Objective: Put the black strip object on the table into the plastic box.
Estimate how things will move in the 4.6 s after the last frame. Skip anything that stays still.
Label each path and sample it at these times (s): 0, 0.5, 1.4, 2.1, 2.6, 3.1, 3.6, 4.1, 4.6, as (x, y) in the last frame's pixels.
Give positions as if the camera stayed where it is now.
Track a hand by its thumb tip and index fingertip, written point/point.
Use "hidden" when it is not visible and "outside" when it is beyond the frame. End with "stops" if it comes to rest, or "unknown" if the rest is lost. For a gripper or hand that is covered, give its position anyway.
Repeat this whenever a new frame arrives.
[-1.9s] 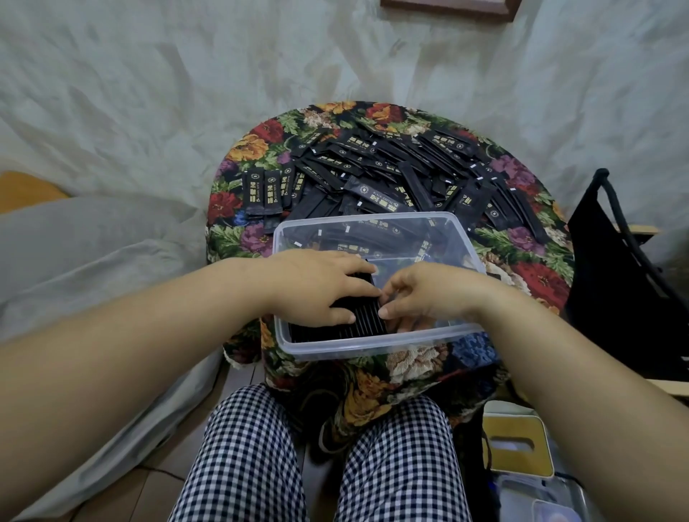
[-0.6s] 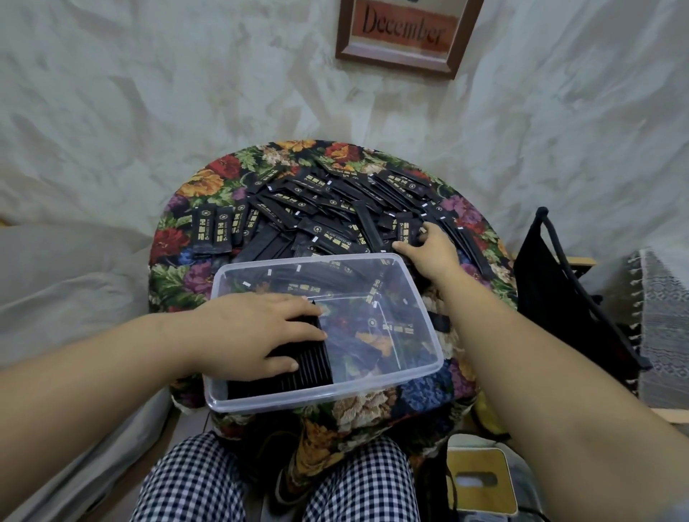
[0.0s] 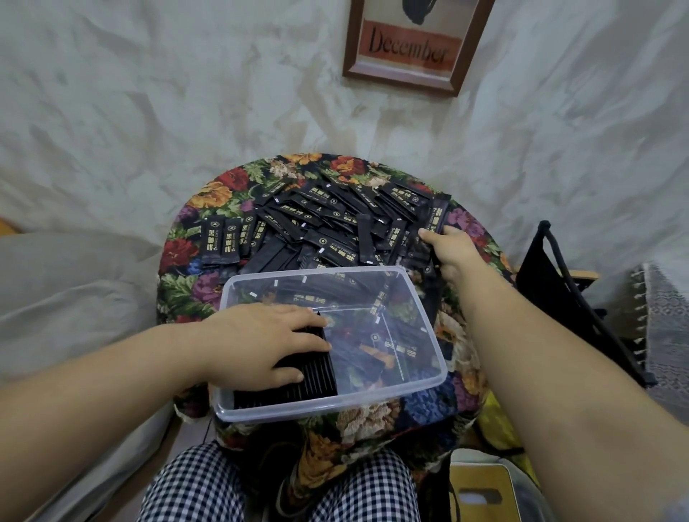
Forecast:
bunch of black sachets: (433, 231) (414, 242) (350, 338) (347, 347) (340, 346) (343, 351) (338, 356) stops
left hand: (309, 373)/(340, 342) (308, 373)/(338, 341) (309, 373)/(336, 340) (308, 373)/(338, 341) (309, 374)/(338, 340) (311, 368)/(341, 331) (319, 366)/(349, 337) (313, 336)/(340, 305) (316, 342)/(344, 315)
right hand: (415, 230)/(430, 231) (395, 230)/(393, 218) (344, 362)/(346, 331) (333, 360)/(347, 326) (334, 370)/(339, 324) (339, 376)/(339, 324) (346, 377)/(341, 349) (346, 377)/(339, 336) (345, 379)/(338, 340)

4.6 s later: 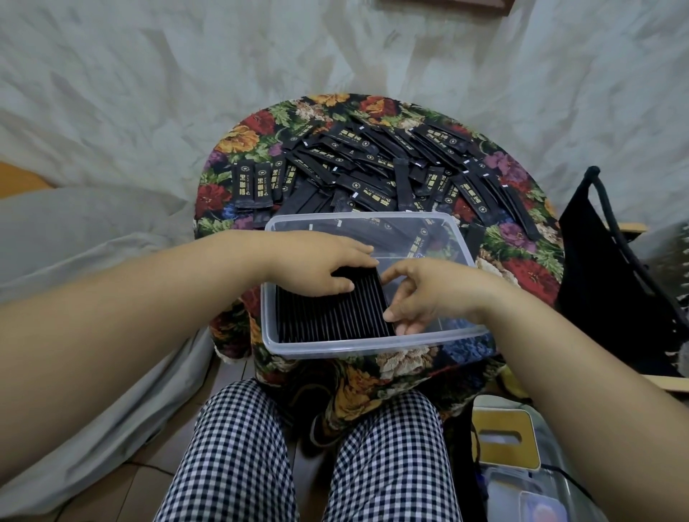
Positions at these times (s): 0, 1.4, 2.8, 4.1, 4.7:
clear plastic box: (372, 285) (372, 285) (369, 286) (366, 289) (358, 294)
bunch of black sachets: (509, 205) (509, 205) (490, 183) (525, 181) (404, 273)
left hand: (355, 283)/(381, 258) (370, 311)/(397, 290) (381, 309)/(383, 305) (377, 311)/(389, 304) (362, 314)/(387, 304)
right hand: (384, 319)/(375, 283) (386, 321)/(380, 297) (462, 191)/(499, 187) (471, 192)/(478, 184) (390, 296)/(389, 277)

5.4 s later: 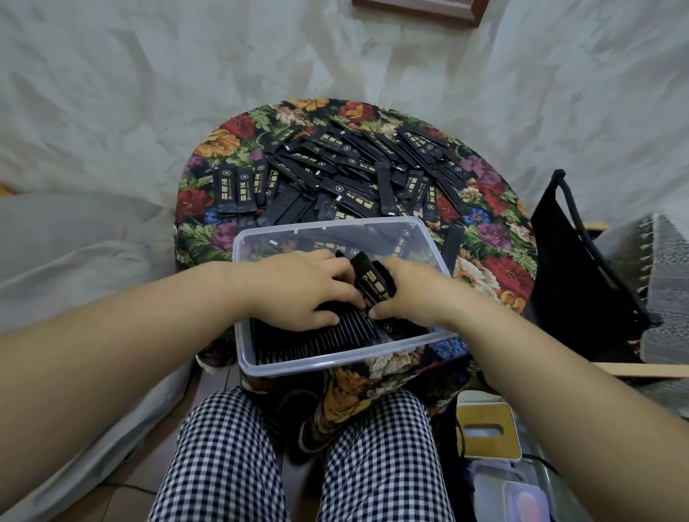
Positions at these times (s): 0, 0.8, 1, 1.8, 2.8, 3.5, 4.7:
clear plastic box: (342, 295) (342, 295) (342, 295) (342, 295) (342, 295) (342, 295) (355, 303)
bunch of black sachets: (380, 291) (389, 291) (388, 292) (388, 298) (391, 308) (393, 319) hidden
left hand: (345, 317)/(373, 299) (342, 318)/(372, 298) (346, 310)/(374, 290) (359, 274)/(374, 255) (360, 334)/(383, 293) (374, 322)/(396, 287) (379, 315)/(392, 304)
right hand: (365, 313)/(366, 277) (375, 304)/(374, 276) (374, 305)/(368, 271) (375, 303)/(368, 272) (389, 303)/(378, 276) (391, 310)/(386, 288) (472, 237)/(466, 230)

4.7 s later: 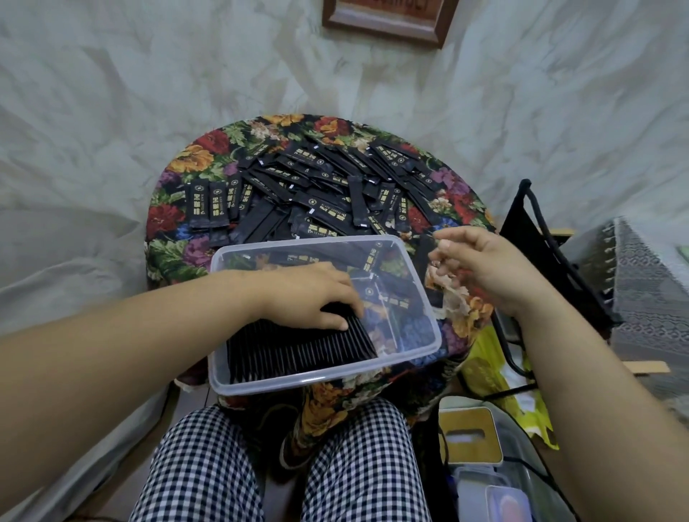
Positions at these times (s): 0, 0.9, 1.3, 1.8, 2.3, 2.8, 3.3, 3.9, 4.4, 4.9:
bunch of black sachets: hidden hidden hidden hidden hidden (409, 218) (433, 219) (419, 201) (401, 206) (399, 249)
right hand: (437, 246)/(432, 240) (370, 217)/(366, 199) (362, 202)/(394, 182) (407, 219)/(405, 202) (405, 200)/(400, 186) (401, 195)/(396, 187) (419, 218)/(428, 218) (409, 197)/(414, 199) (390, 213)/(394, 210) (369, 257)/(365, 240)

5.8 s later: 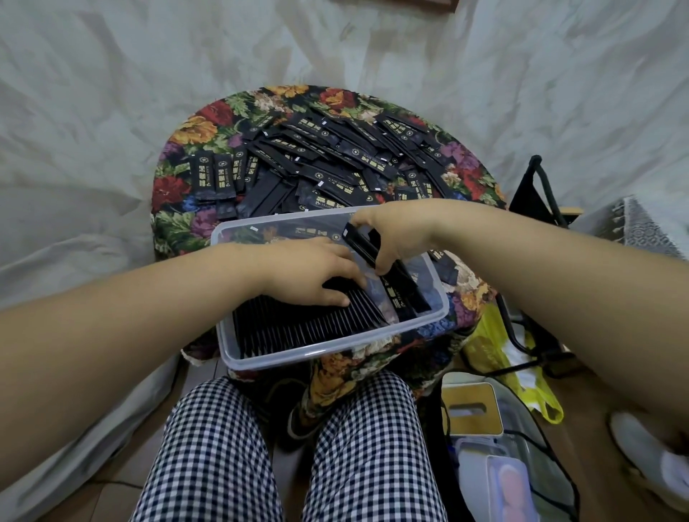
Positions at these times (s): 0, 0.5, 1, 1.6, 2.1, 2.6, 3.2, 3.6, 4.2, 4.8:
clear plastic box: (328, 286) (330, 287) (330, 285) (333, 285) (337, 283) (345, 287) (345, 291) (338, 294) (333, 299) (335, 300)
bunch of black sachets: (388, 273) (391, 280) (382, 291) (383, 297) (383, 295) (392, 301) hidden hidden hidden hidden
left hand: (354, 299)/(374, 283) (351, 300)/(375, 279) (351, 302)/(372, 282) (348, 294)/(367, 259) (345, 302)/(370, 253) (371, 295)/(396, 283) (376, 299)/(398, 284) (371, 300)/(393, 283) stops
right hand: (376, 276)/(348, 229) (367, 272)/(346, 249) (369, 274)/(352, 238) (369, 281)/(369, 270) (381, 289)/(383, 289) (392, 283)/(387, 288) (408, 242)/(400, 238) (453, 200)/(454, 194) (396, 192)/(423, 175) (398, 184)/(425, 189)

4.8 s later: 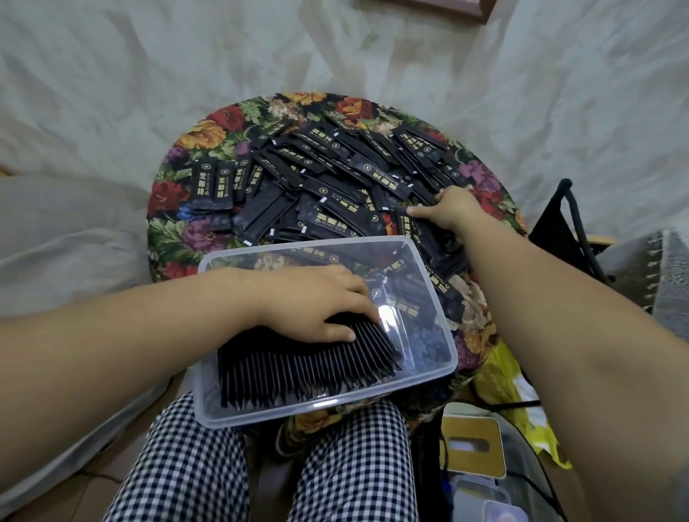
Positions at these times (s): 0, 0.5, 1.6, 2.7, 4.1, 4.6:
clear plastic box: (323, 330) (321, 328) (323, 327) (325, 324) (332, 321) (340, 324)
bunch of black sachets: (427, 210) (470, 186) (472, 214) (393, 292) (389, 319) (399, 322)
left hand: (363, 333)/(388, 314) (363, 333)/(387, 314) (361, 334)/(386, 315) (354, 335)/(385, 311) (347, 330)/(379, 308) (349, 321)/(381, 275)
right hand: (408, 205)/(438, 211) (459, 172)/(462, 175) (445, 196)/(463, 192) (373, 310)/(373, 290) (385, 308)/(386, 300) (391, 300)/(391, 297)

